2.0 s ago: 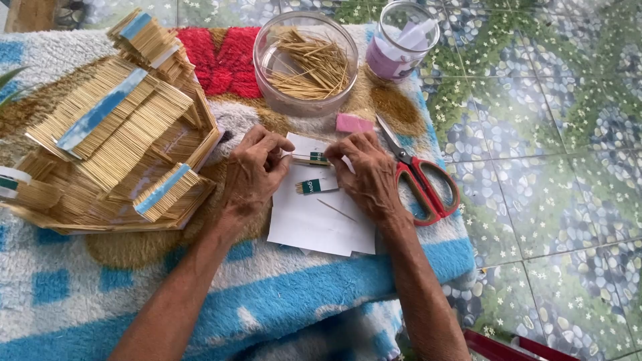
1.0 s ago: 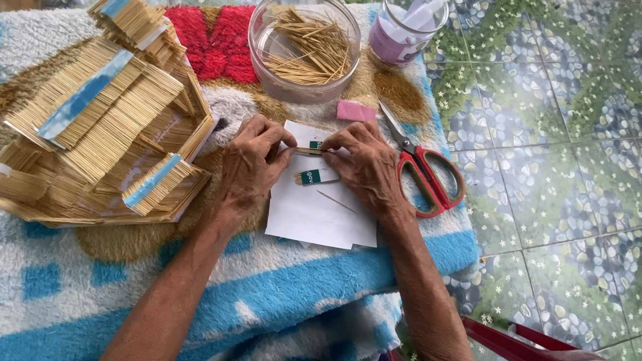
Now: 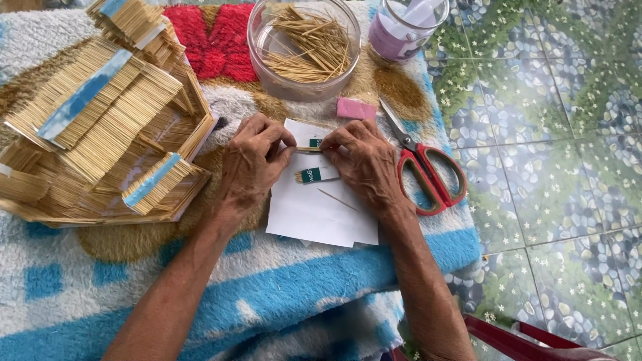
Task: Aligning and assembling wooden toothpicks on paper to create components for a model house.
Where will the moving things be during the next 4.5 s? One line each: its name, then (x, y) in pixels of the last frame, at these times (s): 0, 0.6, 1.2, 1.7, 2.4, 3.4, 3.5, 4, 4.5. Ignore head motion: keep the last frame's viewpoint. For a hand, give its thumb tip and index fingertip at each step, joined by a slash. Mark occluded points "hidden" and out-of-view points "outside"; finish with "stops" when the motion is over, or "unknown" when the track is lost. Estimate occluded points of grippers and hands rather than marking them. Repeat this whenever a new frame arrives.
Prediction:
wooden toothpick: hidden (355, 154) (349, 141) (317, 137) (303, 141) hidden hidden hidden hidden
left hand: (292, 147)/(290, 146) (291, 148)/(289, 147) (291, 149)/(288, 146) (295, 151)/(290, 145) (276, 134)/(284, 133) (294, 150)/(291, 144) stops
right hand: (327, 151)/(323, 147) (358, 141)/(355, 137) (353, 144)/(359, 146) (323, 129)/(320, 123) (314, 139)/(312, 138) (330, 143)/(329, 141) (326, 146)/(326, 140) (324, 149)/(328, 139) (367, 167)/(366, 166)

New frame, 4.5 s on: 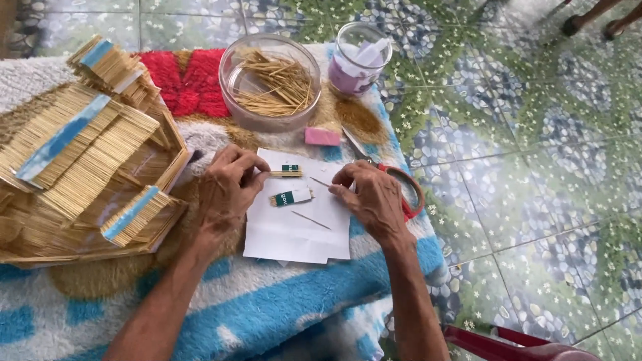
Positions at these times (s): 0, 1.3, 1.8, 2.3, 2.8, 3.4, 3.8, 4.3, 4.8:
wooden toothpick: (323, 183) (281, 168) (278, 171) hidden hidden hidden hidden hidden hidden
wooden toothpick: (310, 220) (310, 220) (310, 220) (310, 220) (308, 218) (282, 169) (276, 169) hidden hidden
right hand: (333, 186)/(332, 186) (295, 165)/(293, 162) (290, 173)/(291, 170) (289, 174)/(290, 168) (315, 213)/(315, 211) (299, 171)/(303, 168) (288, 168)/(289, 167) (297, 162)/(291, 161) (293, 176)/(294, 168)

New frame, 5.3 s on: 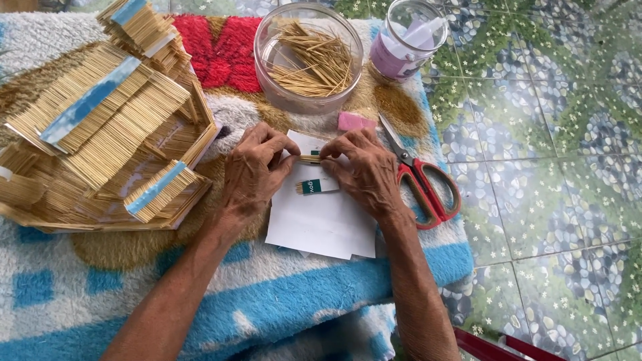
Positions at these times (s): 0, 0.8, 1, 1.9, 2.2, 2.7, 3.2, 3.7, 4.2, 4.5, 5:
left hand: (295, 155)/(296, 154) (277, 146)/(287, 146) (269, 142)/(283, 142) (294, 168)/(299, 161) (293, 168)/(297, 160) (295, 167)/(296, 164) (295, 168)/(298, 164) (293, 161)/(300, 141) (292, 153)/(292, 146) (291, 152)/(289, 147) (281, 141)/(285, 135)
right hand: (322, 161)/(325, 156) (313, 185)/(307, 153) (310, 186)/(302, 156) (310, 187)/(303, 156) (315, 182)/(312, 154) (328, 140)/(331, 140) (336, 153)/(339, 149) (345, 138)/(344, 125) (322, 151)/(326, 152) (320, 150)/(323, 153) (337, 146)/(334, 141)

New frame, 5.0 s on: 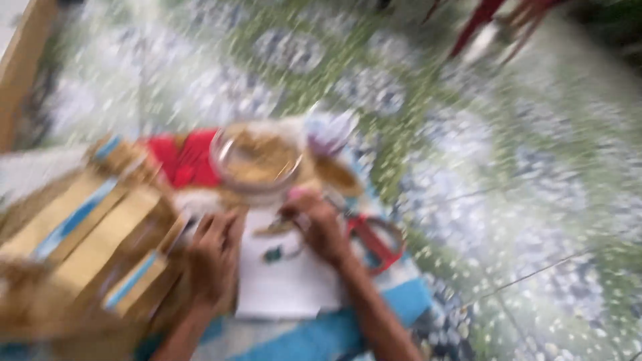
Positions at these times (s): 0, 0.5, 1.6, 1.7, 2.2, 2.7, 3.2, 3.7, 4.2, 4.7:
wooden toothpick: hidden hidden hidden hidden hidden hidden hidden (248, 151) (262, 215) (261, 224)
left hand: (238, 221)/(241, 215) (235, 228)/(242, 227) (251, 236)/(254, 233) (251, 235)/(255, 232) (251, 236)/(254, 233) (250, 236)/(254, 232) (244, 228)/(249, 224) (241, 225)/(246, 220) (236, 222)/(241, 216) (241, 227)/(246, 223)
right hand: (288, 216)/(285, 212) (282, 223)/(282, 220) (275, 224)/(275, 222) (278, 222)/(276, 220) (283, 223)/(282, 221) (277, 225)/(281, 223) (270, 161)/(274, 161) (254, 155)/(255, 152) (274, 217)/(272, 213) (277, 221)/(274, 219)

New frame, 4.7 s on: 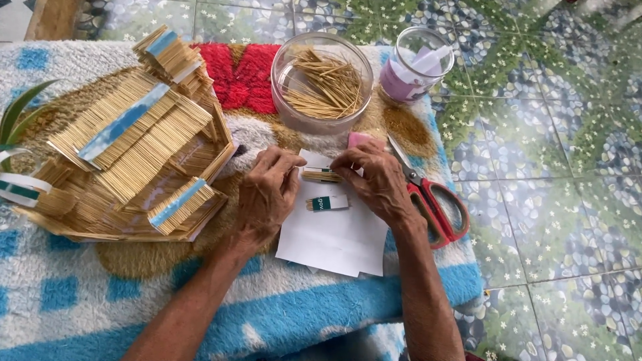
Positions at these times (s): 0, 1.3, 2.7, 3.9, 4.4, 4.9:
left hand: (296, 167)/(303, 164) (305, 172)/(308, 174) (304, 171)/(309, 173) (296, 192)/(311, 176) (296, 188)/(315, 176) (298, 186)/(316, 175)
right hand: (336, 168)/(334, 166) (339, 166)/(339, 164) (339, 173)/(341, 166) (356, 190)/(332, 175) stops

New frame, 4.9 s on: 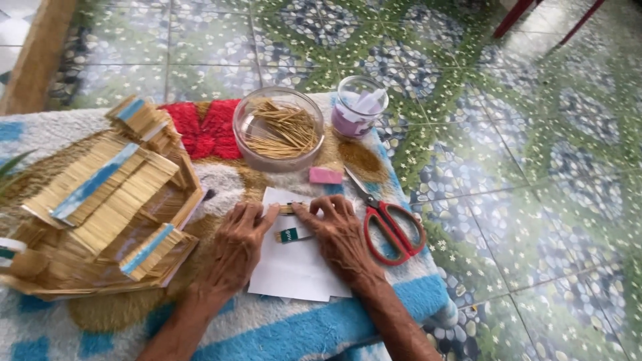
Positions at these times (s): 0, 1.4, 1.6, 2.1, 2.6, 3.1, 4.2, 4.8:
wooden toothpick: hidden hidden hidden hidden hidden (256, 125) (291, 178) (274, 204)
left hand: (262, 222)/(278, 210) (260, 221)/(279, 212) (261, 222)/(278, 212) (258, 221)/(277, 211) (260, 222)/(276, 212) (259, 221)/(275, 210) (259, 220)/(277, 211) (268, 212)/(267, 204)
right hand: (314, 220)/(296, 209) (322, 218)/(293, 209) (320, 218)/(294, 210) (312, 217)/(293, 209) (283, 135)/(287, 135) (255, 122)/(260, 125) (302, 166)/(306, 161) (287, 189)/(294, 185)

